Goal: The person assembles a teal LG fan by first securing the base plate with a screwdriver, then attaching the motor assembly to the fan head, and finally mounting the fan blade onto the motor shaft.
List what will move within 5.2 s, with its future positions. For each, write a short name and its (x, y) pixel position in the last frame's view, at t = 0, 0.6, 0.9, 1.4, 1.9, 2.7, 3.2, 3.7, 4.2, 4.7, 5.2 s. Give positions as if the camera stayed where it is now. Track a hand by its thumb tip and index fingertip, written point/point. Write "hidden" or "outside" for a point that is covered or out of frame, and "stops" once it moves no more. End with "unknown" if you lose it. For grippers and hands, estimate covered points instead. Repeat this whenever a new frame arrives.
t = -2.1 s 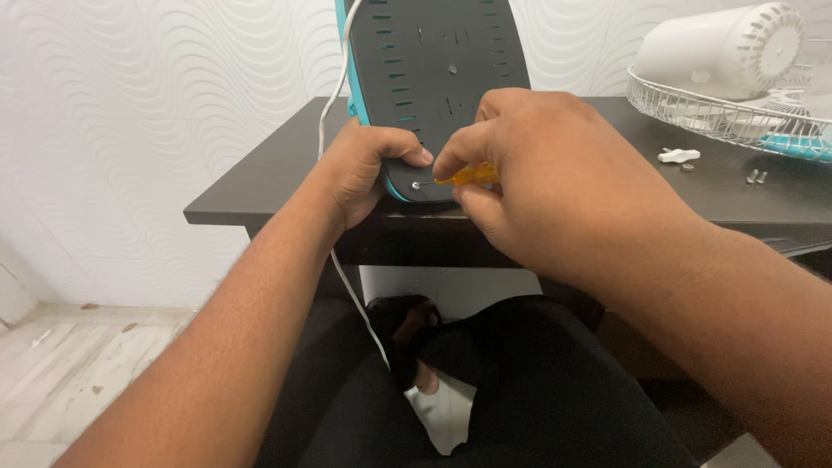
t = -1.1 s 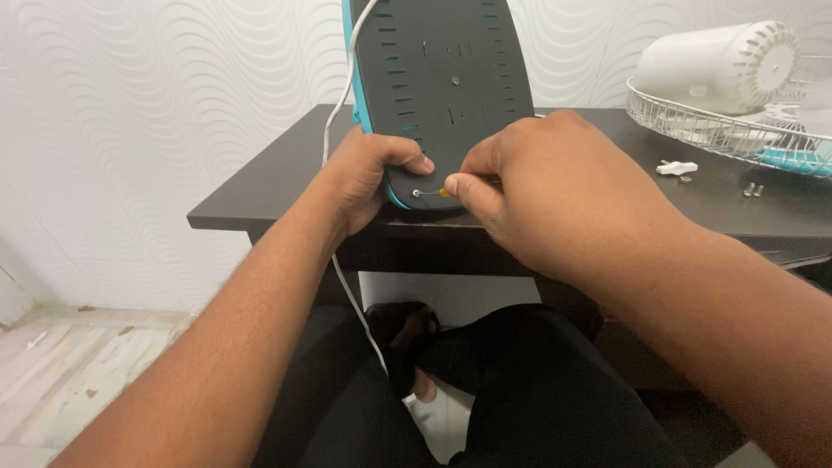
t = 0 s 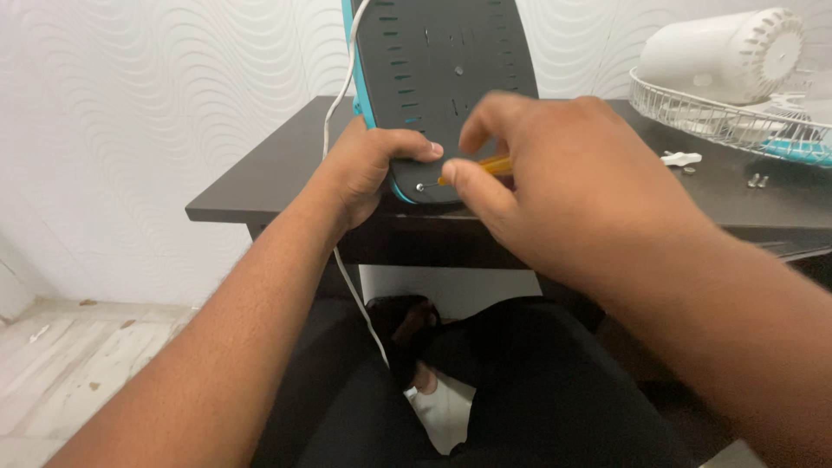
teal fan base with dark base plate: (445, 78) (445, 78) (445, 73) (449, 69) (447, 74) (445, 90) (427, 56) (443, 71) (446, 81) (439, 86) (440, 79)
yellow-handled screwdriver: (484, 168) (473, 186) (456, 188) (459, 193) (464, 215) (562, 113) (535, 117) (552, 109) (563, 107) (557, 100) (556, 97)
left hand: (432, 151)/(436, 133) (441, 119)/(437, 116) (439, 129)/(429, 132) (444, 123)/(436, 128) (442, 130)/(432, 131) (443, 114)/(420, 124) (444, 99)/(460, 109) (421, 124)/(400, 150) (330, 98)/(347, 117) (337, 99)/(358, 126) (344, 113)/(327, 155)
right hand: (458, 174)/(481, 151) (445, 199)/(453, 172) (482, 191)/(494, 220) (490, 202)/(496, 220) (487, 213)/(500, 209) (544, 115)/(560, 129) (488, 110)/(504, 117) (518, 107)/(518, 114) (531, 102)/(532, 109) (534, 106)/(529, 94) (531, 100)/(526, 121)

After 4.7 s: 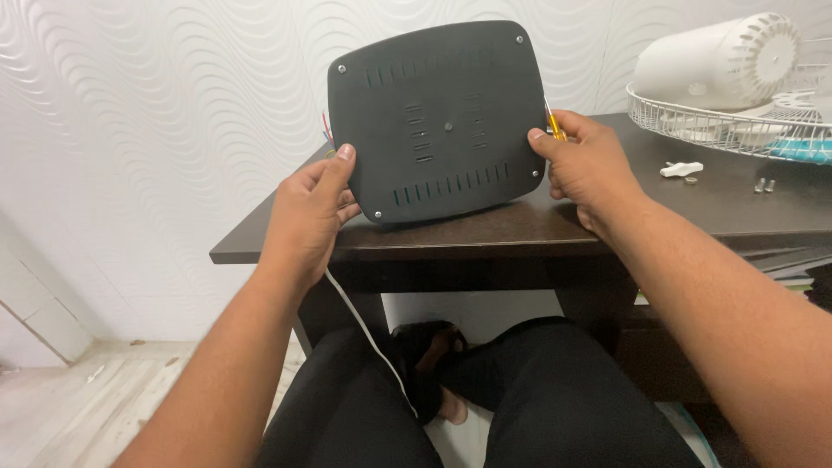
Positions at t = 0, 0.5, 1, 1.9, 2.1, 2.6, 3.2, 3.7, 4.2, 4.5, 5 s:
teal fan base with dark base plate: (438, 124) (438, 118) (437, 121) (432, 120) (428, 115) (427, 130) (433, 131) (432, 130) (425, 126) (432, 127) (419, 130)
yellow-handled screwdriver: (554, 126) (552, 123) (550, 128) (558, 98) (485, 158) (467, 109) (450, 134) (437, 152) (415, 116) (439, 111) (474, 137)
left hand: (343, 146)/(365, 166) (350, 158)/(338, 197) (326, 128)/(324, 114) (385, 147)/(358, 150) (386, 144)/(364, 146) (397, 158)/(380, 135) (401, 162)/(372, 139) (398, 163)/(382, 140) (392, 159)/(375, 137) (392, 160)/(368, 142) (389, 156)/(373, 131)
right hand: (531, 133)/(527, 122) (529, 128)/(526, 148) (526, 128)/(524, 149) (563, 111)/(559, 97) (472, 152)/(480, 138) (440, 108)/(445, 95) (445, 97)/(442, 94) (426, 151)/(430, 127) (423, 115)/(429, 119) (435, 111)/(442, 108) (464, 138)/(468, 129)

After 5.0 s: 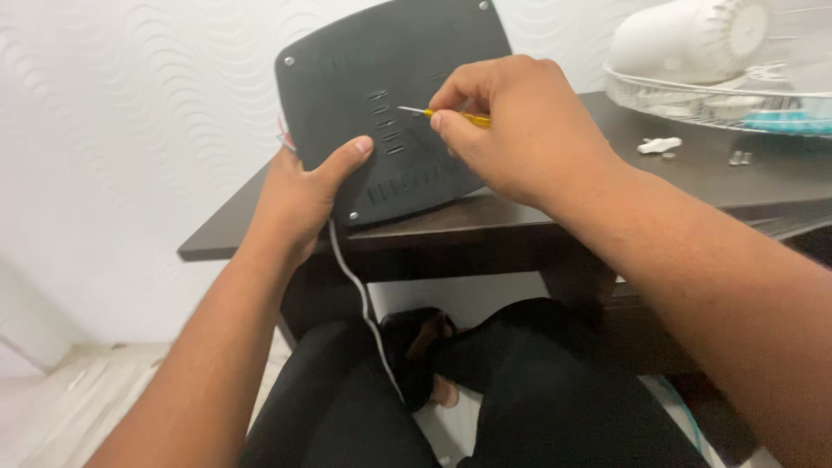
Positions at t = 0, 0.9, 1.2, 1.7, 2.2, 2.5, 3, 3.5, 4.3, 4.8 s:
teal fan base with dark base plate: (400, 110) (418, 109) stops
yellow-handled screwdriver: (458, 117) (427, 121) (435, 123) (432, 124) (424, 131) (421, 135) (435, 139) (422, 143) (437, 152) (500, 77)
right hand: (448, 117)/(451, 108) (415, 116)/(418, 116) (436, 127)/(436, 129) (437, 128)/(439, 125) (429, 121)/(424, 137) (432, 132)/(427, 148) (442, 140)/(447, 136) (430, 149)/(433, 154) (449, 154)/(451, 155) (497, 81)/(502, 80)

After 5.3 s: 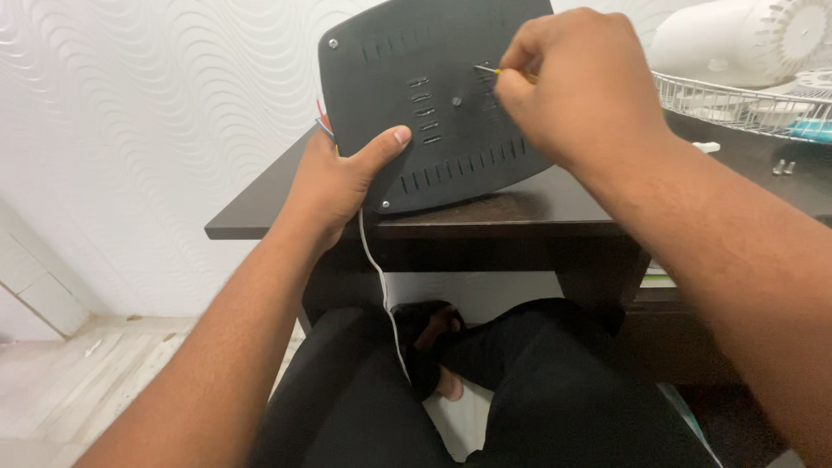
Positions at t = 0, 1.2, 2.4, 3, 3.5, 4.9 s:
yellow-handled screwdriver: (510, 73) (471, 65) (482, 91) (505, 99) (462, 72) (525, 65)
right hand: (511, 74)/(509, 74) (490, 63)/(485, 79) (493, 96)/(498, 97) (523, 106)/(520, 119) (477, 70)/(476, 85) (529, 63)/(530, 68)

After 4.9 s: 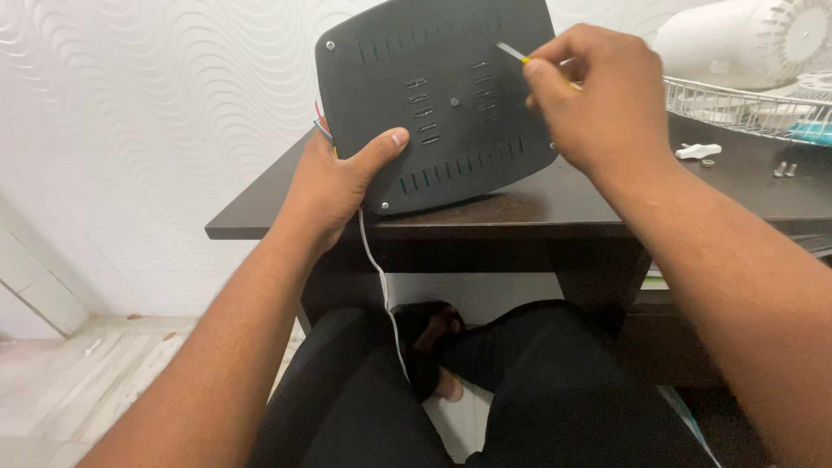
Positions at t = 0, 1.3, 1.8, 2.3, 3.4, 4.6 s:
teal fan base with dark base plate: (441, 100) (451, 100) (459, 103) (457, 103) (444, 99) (423, 99)
yellow-handled screwdriver: (530, 62) hidden hidden hidden (580, 123) (554, 181)
left hand: (404, 137)/(374, 110) (329, 122)/(334, 114) (311, 126)/(308, 122) (327, 131)/(335, 125) (306, 98)/(365, 123) (306, 119)/(353, 139)
right hand: (534, 61)/(535, 66) (551, 115)/(547, 148) (553, 117)/(549, 148) (552, 117)/(548, 152) (575, 137)/(580, 110) (538, 143)/(532, 127)

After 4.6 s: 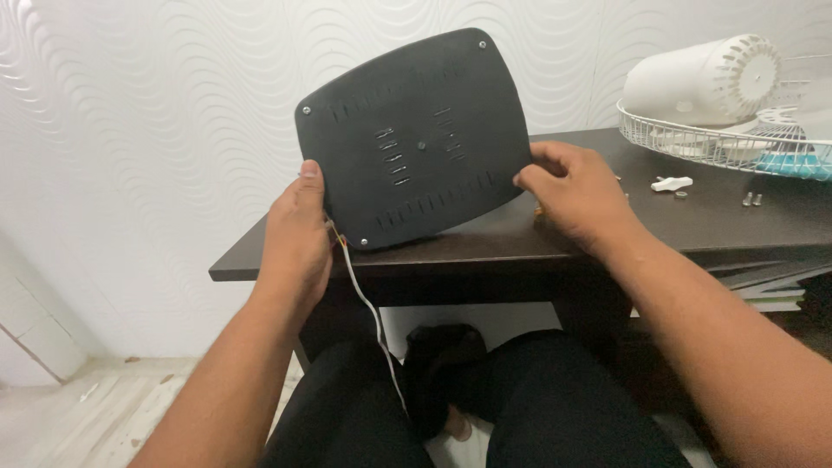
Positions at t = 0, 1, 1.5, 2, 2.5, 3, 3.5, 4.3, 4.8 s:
teal fan base with dark base plate: (413, 140) (297, 144) (293, 171) (292, 152) stops
yellow-handled screwdriver: (539, 209) (504, 217) stops
white power cord: (374, 312) (374, 312) (374, 312) (374, 312) (243, 335) (251, 320) (254, 313) (302, 392) (327, 432)
metal fan motor with white bracket: hidden (484, 140) (479, 159) (449, 183) (476, 121) (490, 127) (506, 133) (415, 144) (412, 134)
left hand: (306, 163)/(350, 177) (275, 154)/(237, 143) (254, 136)/(249, 140) (262, 296)/(239, 265) (260, 328)/(227, 313) (241, 306)/(207, 325) (236, 303)/(193, 322) (185, 352)/(167, 370) unknown
right hand: (523, 175)/(517, 159) (393, 214)/(395, 202) (436, 158)/(449, 160) (409, 168)/(410, 152) (402, 166)/(396, 137) (408, 166)/(406, 133) (415, 164)/(417, 131) (413, 160)/(416, 121) (405, 154)/(423, 144)

